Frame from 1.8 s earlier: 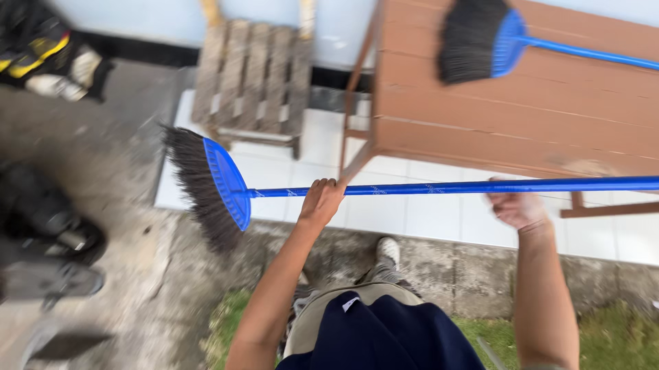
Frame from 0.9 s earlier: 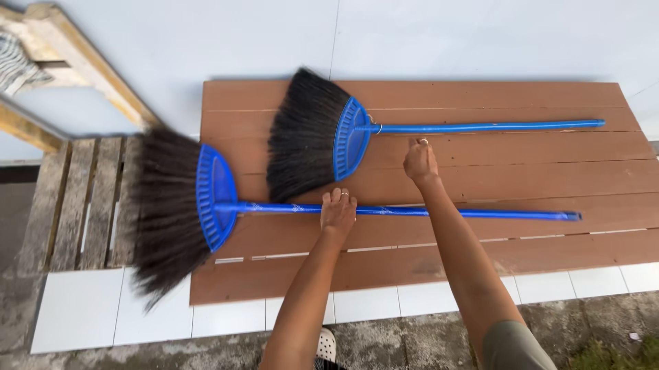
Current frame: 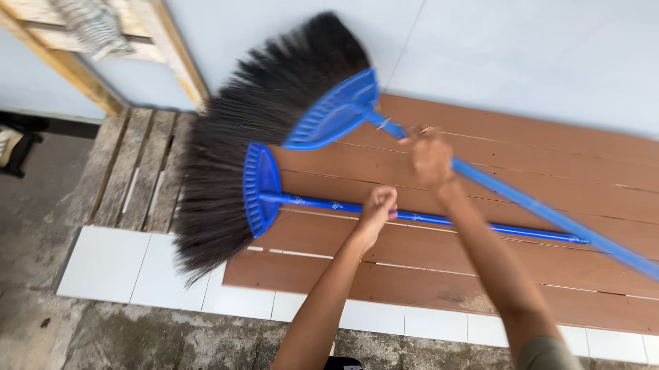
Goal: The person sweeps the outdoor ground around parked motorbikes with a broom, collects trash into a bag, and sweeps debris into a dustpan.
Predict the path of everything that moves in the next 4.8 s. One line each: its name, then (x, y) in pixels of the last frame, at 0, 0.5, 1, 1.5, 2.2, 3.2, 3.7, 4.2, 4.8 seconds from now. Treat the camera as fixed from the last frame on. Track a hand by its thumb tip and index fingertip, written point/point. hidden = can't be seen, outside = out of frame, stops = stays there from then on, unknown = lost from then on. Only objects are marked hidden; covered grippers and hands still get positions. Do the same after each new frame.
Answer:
light blue broom with black bristles: (432, 154) (168, 289) outside outside (192, 276) outside (224, 272) (223, 259) outside
left hand: (395, 191)/(393, 190) (133, 271)/(163, 273) outside outside outside outside outside outside outside
right hand: (408, 142)/(408, 128) (209, 354)/(191, 356) outside outside (198, 308)/(203, 307) outside (242, 287)/(249, 298) (226, 298)/(231, 296) (153, 359)/(162, 359)

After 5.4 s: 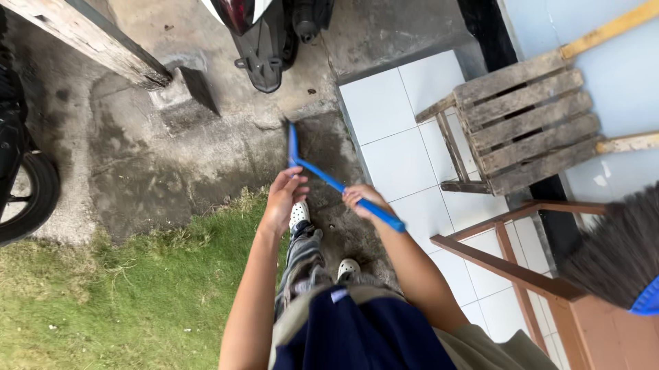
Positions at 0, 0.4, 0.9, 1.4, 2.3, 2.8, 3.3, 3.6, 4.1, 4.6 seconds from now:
light blue broom with black bristles: (329, 181) (391, 105) outside outside outside outside outside outside outside outside
small white paper scrap: hidden hidden hidden hidden hidden outside outside outside outside (361, 4)
left hand: (297, 179)/(302, 171) (324, 102)/(332, 99) (347, 7)/(352, 7) outside outside outside outside outside outside outside
right hand: (346, 188)/(347, 192) (413, 133)/(411, 135) outside outside outside outside outside outside outside outside

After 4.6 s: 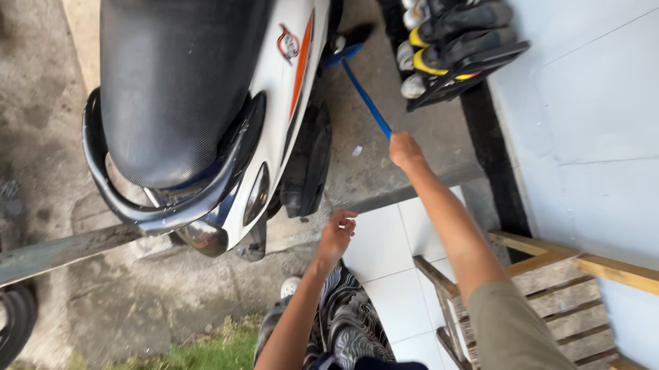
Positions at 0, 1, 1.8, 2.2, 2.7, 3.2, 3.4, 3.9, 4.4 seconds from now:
light blue broom with black bristles: (366, 100) (404, 176) (422, 227) (288, 335) (302, 324) outside outside (123, 316) (143, 215)
small white paper scrap: (357, 151) (357, 151) (357, 151) (357, 151) (357, 151) outside (167, 366) stops
left hand: (353, 222)/(355, 217) (378, 260)/(381, 254) (341, 335)/(344, 328) (304, 366)/(308, 357) outside outside/(254, 360) (232, 367)/(235, 355) (168, 307)/(173, 296) (103, 219)/(109, 212)
right hand: (396, 145)/(395, 141) (441, 236)/(436, 228) (434, 282)/(436, 285) (345, 369)/(346, 363) outside/(335, 363) outside outside (180, 346)/(182, 339) (163, 240)/(167, 242)

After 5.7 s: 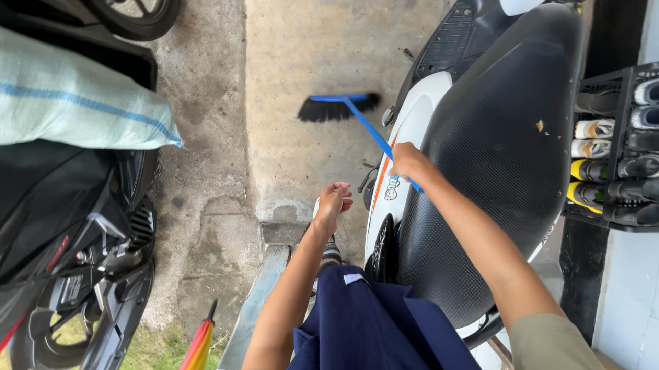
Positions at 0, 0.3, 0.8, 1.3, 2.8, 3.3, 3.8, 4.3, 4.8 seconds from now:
light blue broom with black bristles: (369, 127) (366, 109) (354, 131) (313, 110) (347, 8) (356, 32) (329, 90) outside outside
left hand: (344, 189)/(347, 186) (351, 169)/(354, 167) (339, 164)/(342, 161) (312, 158)/(314, 155) (266, 49)/(271, 49) outside outside outside outside
right hand: (393, 176)/(402, 173) (397, 185)/(399, 177) (363, 149)/(367, 151) (343, 169)/(343, 161) (378, 41)/(385, 45) (329, 96)/(335, 96) (292, 91)/(285, 98) outside outside

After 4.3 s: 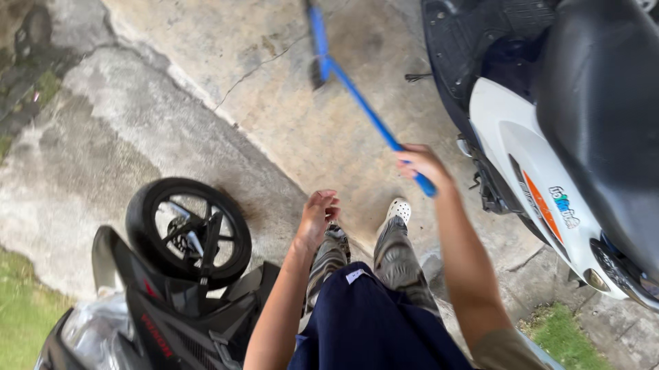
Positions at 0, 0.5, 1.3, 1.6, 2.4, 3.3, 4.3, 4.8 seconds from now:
light blue broom with black bristles: (360, 101) (309, 137) outside outside (262, 68) (199, 92) (323, 15) outside
left hand: (329, 197)/(333, 195) (298, 189)/(302, 185) (270, 80)/(277, 79) (244, 74)/(251, 76) (162, 65)/(174, 68) (101, 59)/(116, 61) (147, 5)/(161, 14) outside
right hand: (397, 156)/(401, 161) (323, 159)/(333, 162) (373, 33)/(373, 34) (321, 20)/(321, 21) (252, 98)/(254, 101) (193, 118)/(196, 121) (294, 47)/(296, 48) outside

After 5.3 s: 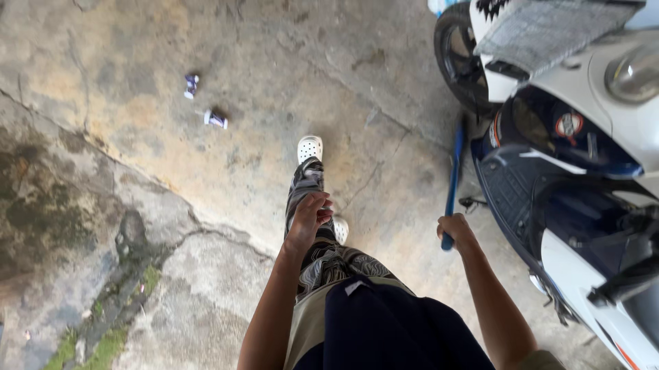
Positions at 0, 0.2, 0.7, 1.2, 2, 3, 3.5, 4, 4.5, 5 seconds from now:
light blue broom with black bristles: (454, 183) (417, 158) (378, 30) outside outside outside outside outside outside outside
left hand: (321, 198)/(328, 197) (308, 159)/(315, 158) (296, 47)/(303, 49) outside outside outside outside outside outside outside
right hand: (430, 219)/(429, 215) (390, 182)/(392, 183) (415, 71)/(419, 74) outside outside outside outside outside outside outside

